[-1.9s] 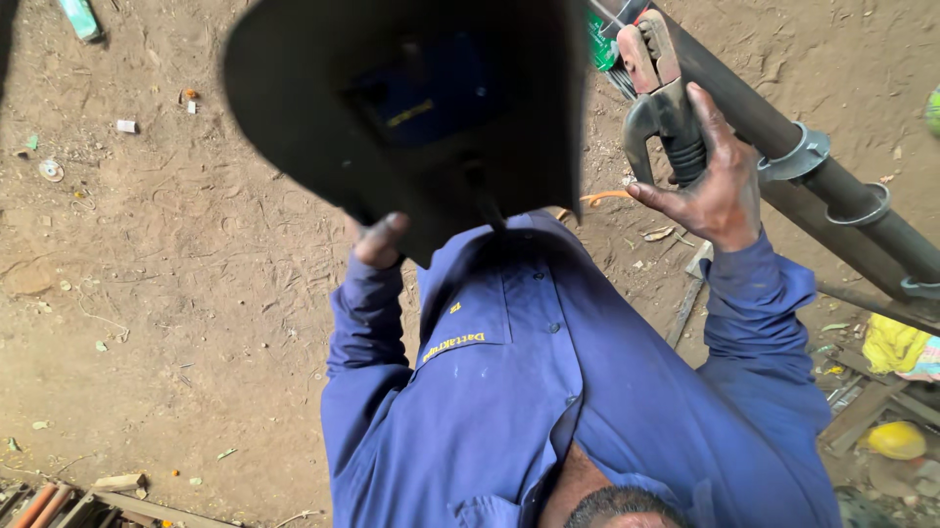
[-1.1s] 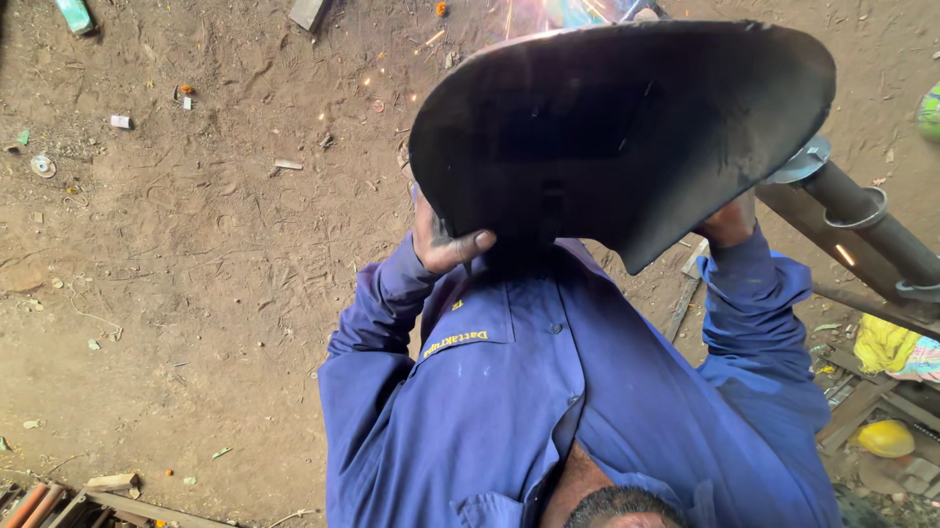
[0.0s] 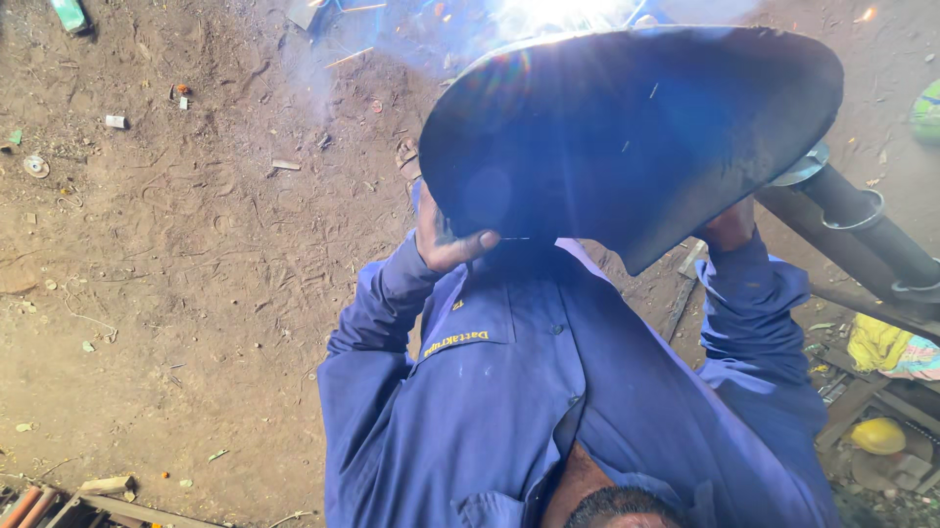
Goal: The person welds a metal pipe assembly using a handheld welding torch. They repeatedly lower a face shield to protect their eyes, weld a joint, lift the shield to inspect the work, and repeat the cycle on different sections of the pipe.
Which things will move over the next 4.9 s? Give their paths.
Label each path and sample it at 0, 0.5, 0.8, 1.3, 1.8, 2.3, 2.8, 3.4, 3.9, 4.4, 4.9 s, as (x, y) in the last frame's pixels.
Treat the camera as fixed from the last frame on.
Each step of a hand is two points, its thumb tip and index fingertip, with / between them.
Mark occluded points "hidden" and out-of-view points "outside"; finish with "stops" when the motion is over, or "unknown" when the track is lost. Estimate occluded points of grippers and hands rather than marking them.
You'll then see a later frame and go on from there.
black handheld welding shield: (624, 138) (624, 139) (624, 140) (621, 137) (624, 135) (622, 134) (619, 131) (615, 129) (610, 126) (601, 121) (759, 289)
left hand: (490, 238)/(486, 172) (489, 239)/(487, 181) (487, 239)/(473, 161) (484, 239)/(482, 176) (479, 236)/(466, 159) (471, 239)/(462, 159) (470, 238)/(465, 165) (464, 239)/(450, 156) (452, 240)/(445, 156) (437, 238)/(427, 147) (576, 282)/(637, 171)
right hand: (650, 183)/(665, 127) (642, 179)/(657, 123) (638, 179)/(653, 120) (642, 181)/(656, 123) (640, 175)/(657, 115) (641, 176)/(661, 117) (640, 174)/(656, 114) (637, 174)/(659, 107) (632, 172)/(660, 97) (626, 164)/(660, 82) (664, 139)/(772, 47)

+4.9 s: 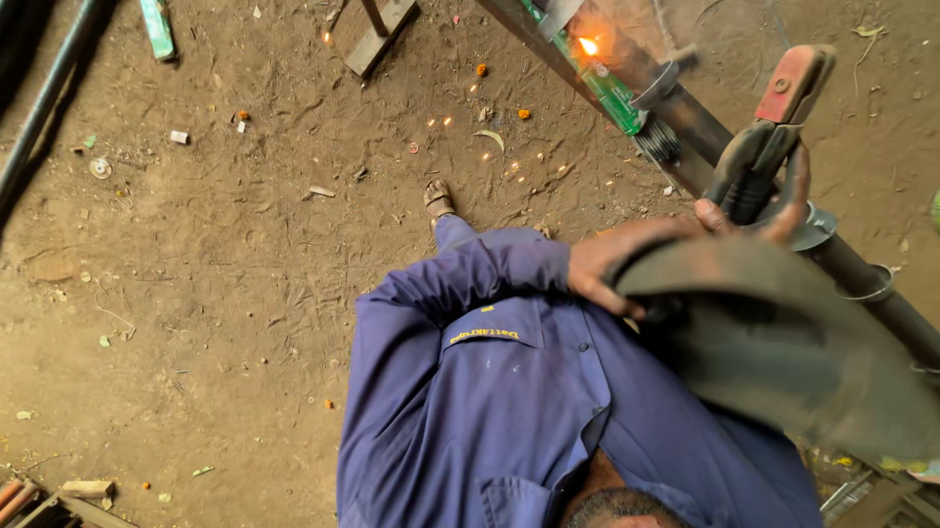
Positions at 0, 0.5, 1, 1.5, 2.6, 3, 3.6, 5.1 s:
black handheld welding shield: (778, 337) (460, 224) stops
red and black welding electrode holder: (767, 135) (741, 235) (643, 282) (592, 301) (626, 178) (637, 144) (577, 165) (555, 120)
metal pipe with collars: (624, 66) (624, 66) (563, 75) (524, 48) (563, 23) (576, 14) (566, 38) (550, 34)
left hand: (631, 312)/(687, 231) (537, 140)/(537, 76) (551, 90)/(588, 32) (495, 19)/(506, 8) unknown
right hand: (706, 210)/(793, 154) (674, 272)/(753, 241) (576, 292)/(655, 301) (527, 304)/(598, 322) (568, 214)/(643, 192) (583, 189)/(653, 154) (509, 198)/(593, 182) (498, 163)/(576, 131)

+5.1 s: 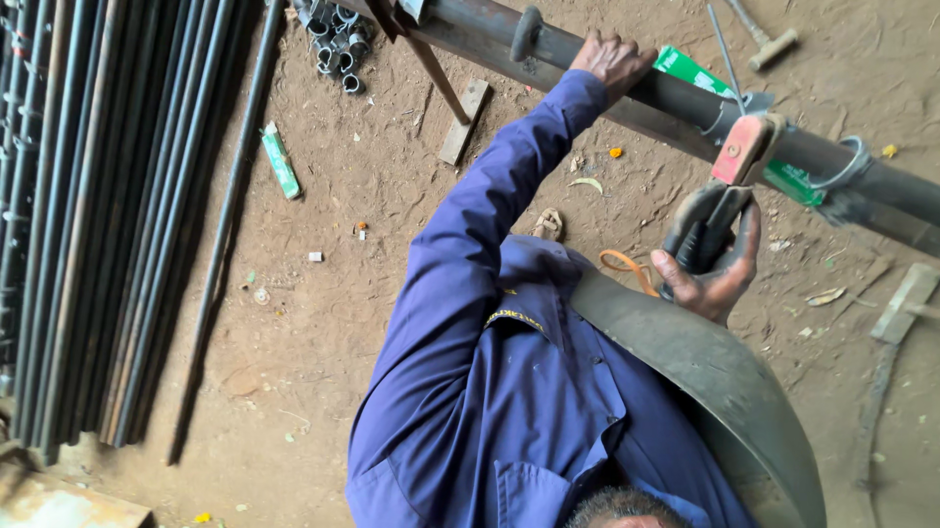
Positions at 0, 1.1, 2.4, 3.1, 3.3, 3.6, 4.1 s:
black handheld welding shield: (712, 384) (407, 159) (505, 180) (513, 184) stops
red and black welding electrode holder: (720, 197) (594, 176) hidden hidden hidden hidden hidden
metal pipe with collars: (673, 97) outside outside outside outside hidden hidden
left hand: (636, 63)/(659, 42) (366, 227)/(390, 178) (399, 264)/(409, 203) (405, 266)/(412, 240) (404, 265)/(409, 228) (405, 265)/(407, 231) (408, 265)/(420, 227)
right hand: (661, 254)/(745, 200) (544, 235)/(623, 176) (524, 213)/(581, 172) (527, 222)/(583, 184) (528, 225)/(584, 187) stops

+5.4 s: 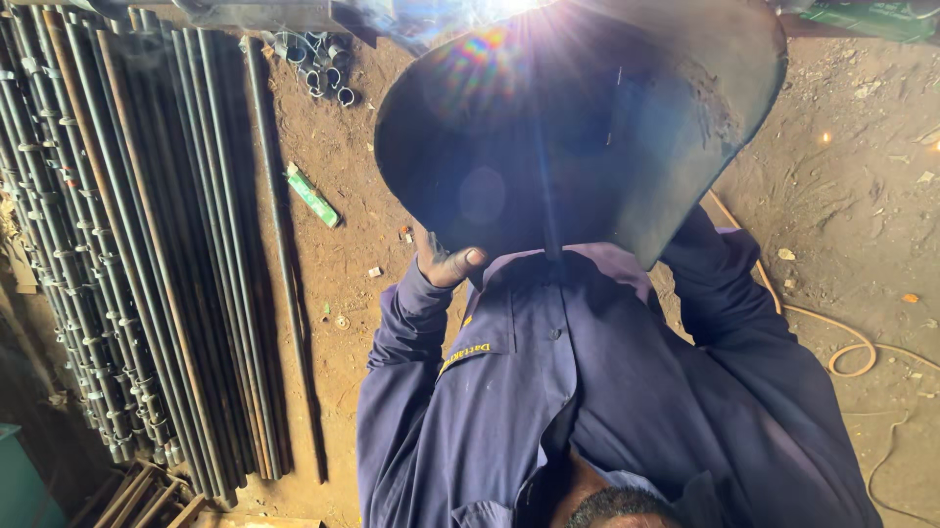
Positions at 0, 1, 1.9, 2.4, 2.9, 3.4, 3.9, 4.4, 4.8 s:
black handheld welding shield: (576, 125) (581, 123) (584, 124) (583, 125) (581, 124) (581, 123) (581, 121) (580, 117) (676, 163)
left hand: (479, 256)/(473, 194) (483, 254)/(482, 203) (484, 254)/(476, 185) (484, 254)/(478, 188) (482, 255)/(464, 183) (484, 255)/(475, 189) (483, 255)/(471, 183) (484, 253)/(475, 181) (533, 242)/(537, 169)
right hand: (587, 175)/(636, 105) (587, 176)/(636, 104) (585, 178)/(635, 105) (584, 179)/(634, 104) (587, 179)/(638, 103) (586, 176)/(637, 99) (584, 170)/(639, 92) (583, 167)/(639, 87) (634, 134)/(720, 45)

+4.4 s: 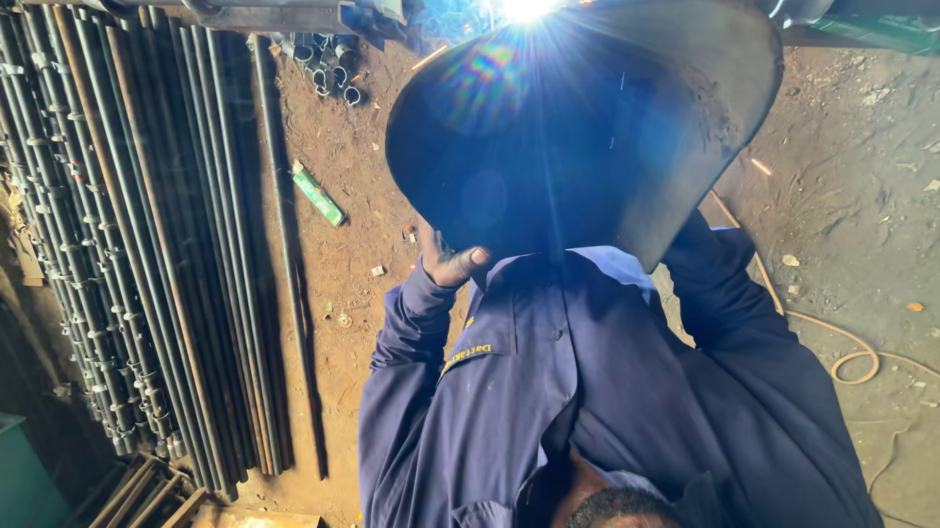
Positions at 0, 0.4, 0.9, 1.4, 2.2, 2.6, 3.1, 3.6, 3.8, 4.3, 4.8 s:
black handheld welding shield: (580, 125) (674, 169) (702, 349) (653, 309) (653, 309) (653, 309) (653, 309) (653, 309) (653, 309) (647, 311) (382, 148)
red and black welding electrode holder: hidden (648, 37) (679, 77) (622, 104) (569, 202) (579, 188) (612, 117) (616, 109) (612, 110) (587, 84) (571, 81)
metal pipe with collars: hidden outside outside outside (445, 9) (443, 14) (522, 17) (531, 20) (529, 24) outside outside
left hand: (485, 255)/(477, 184) (534, 244)/(537, 173) (593, 297)/(638, 220) (293, 31)/outside (268, 32)/(289, 7) (267, 37)/(287, 14) (266, 22)/outside (261, 16)/outside (257, 16)/outside (533, 287)/(576, 210) (384, 221)/(388, 178)
right hand: (583, 170)/(639, 92) (634, 139)/(719, 50) (634, 168)/(713, 84) (565, 182)/(652, 113) (508, 251)/(599, 215) (521, 237)/(607, 200) (560, 196)/(642, 125) (576, 189)/(641, 104) (576, 192)/(638, 109) (554, 168)/(614, 78) (545, 159)/(603, 71)

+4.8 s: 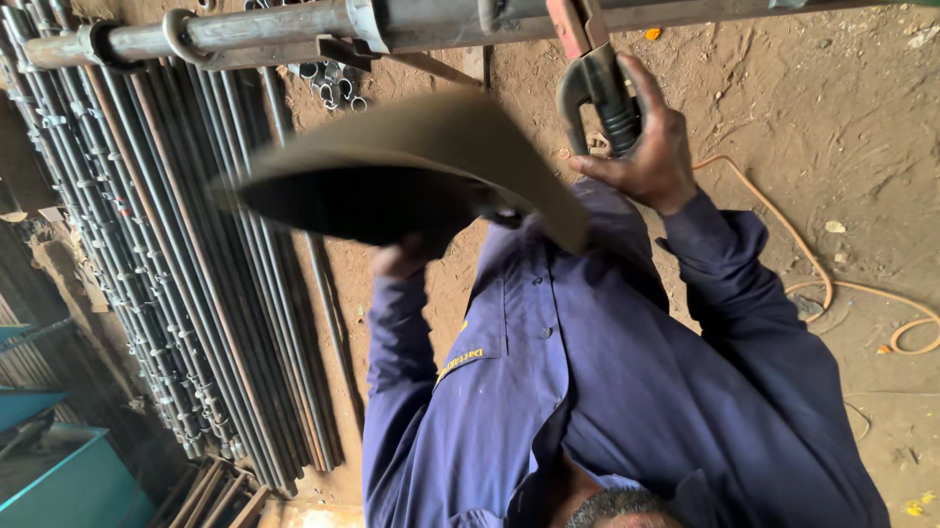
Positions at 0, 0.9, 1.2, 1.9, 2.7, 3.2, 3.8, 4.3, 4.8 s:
black handheld welding shield: (404, 173) (493, 127) (575, 126) (576, 118) (586, 110) (597, 102) (608, 98) (604, 104) (609, 107)
left hand: (412, 238)/(412, 193) (454, 261)/(439, 206) (480, 273)/(475, 205) (482, 271)/(478, 206) (485, 277)/(488, 213) (485, 279)/(494, 221) (491, 276)/(508, 241) (489, 275)/(497, 219) (492, 276)/(493, 212)
right hand: (574, 157)/(632, 55) (566, 142)/(618, 57) (569, 128)/(626, 45) (576, 130)/(632, 47) (581, 127)/(641, 41) (587, 121)/(648, 33) (591, 120)/(654, 33) (593, 115)/(660, 24) (593, 123)/(658, 32)

